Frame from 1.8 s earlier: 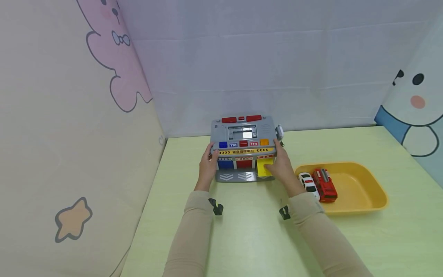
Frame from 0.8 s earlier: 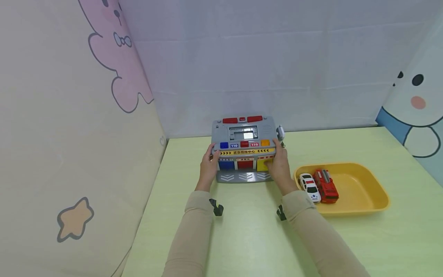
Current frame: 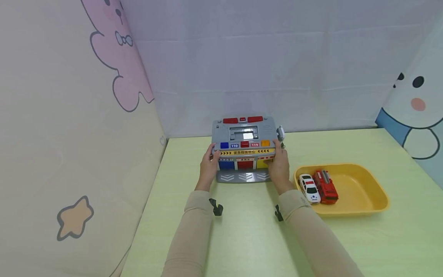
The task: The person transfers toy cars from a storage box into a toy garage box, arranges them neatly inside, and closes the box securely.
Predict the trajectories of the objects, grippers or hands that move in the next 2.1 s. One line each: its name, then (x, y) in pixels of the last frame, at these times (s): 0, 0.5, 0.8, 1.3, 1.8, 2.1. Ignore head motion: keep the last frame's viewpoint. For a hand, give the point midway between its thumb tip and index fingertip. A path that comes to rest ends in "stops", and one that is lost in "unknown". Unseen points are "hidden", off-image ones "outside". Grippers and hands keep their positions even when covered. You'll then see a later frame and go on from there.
right hand: (268, 149) (269, 150) (268, 151) (263, 150) (259, 145) (256, 142)

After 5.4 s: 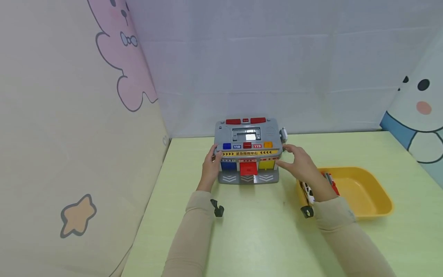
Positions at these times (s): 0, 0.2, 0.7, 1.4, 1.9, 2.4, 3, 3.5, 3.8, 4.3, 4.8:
right hand: (279, 154) (287, 158) (301, 164) (322, 177) (328, 184) (328, 186) (328, 188) (329, 188) (329, 188) (331, 186) (334, 184)

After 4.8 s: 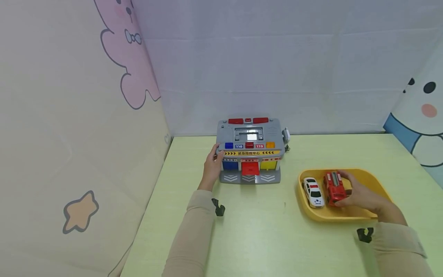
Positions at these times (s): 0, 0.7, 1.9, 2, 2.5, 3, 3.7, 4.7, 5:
red toy fire truck: (335, 189) (328, 181) (298, 185) (296, 185) (285, 190) (276, 193) (268, 192) (259, 188) (257, 187)
right hand: (336, 185) (329, 178) (298, 183) (295, 184) (283, 188) (275, 192) (267, 190) (257, 185) (255, 183)

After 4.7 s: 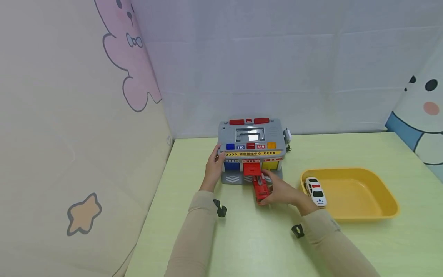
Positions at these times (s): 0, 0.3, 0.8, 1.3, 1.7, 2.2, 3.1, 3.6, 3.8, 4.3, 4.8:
red toy fire truck: (261, 189) (259, 188) (256, 185) (254, 183) (254, 180) (253, 177) (252, 177) hidden hidden hidden hidden
right hand: (259, 186) (257, 184) (256, 181) (253, 179) (254, 176) (254, 176) (257, 176) (257, 177) (257, 177) (257, 173) (259, 171)

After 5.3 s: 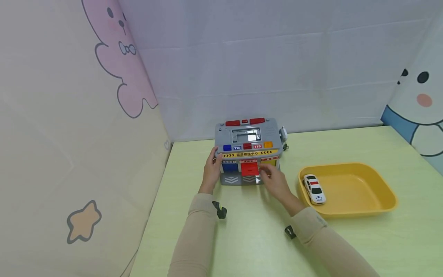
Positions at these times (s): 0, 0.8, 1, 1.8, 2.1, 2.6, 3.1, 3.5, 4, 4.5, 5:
right hand: (258, 169) (252, 164) (251, 163) (251, 161) (251, 161) (253, 159) (254, 157) (252, 158) (250, 161) (252, 162) (255, 162)

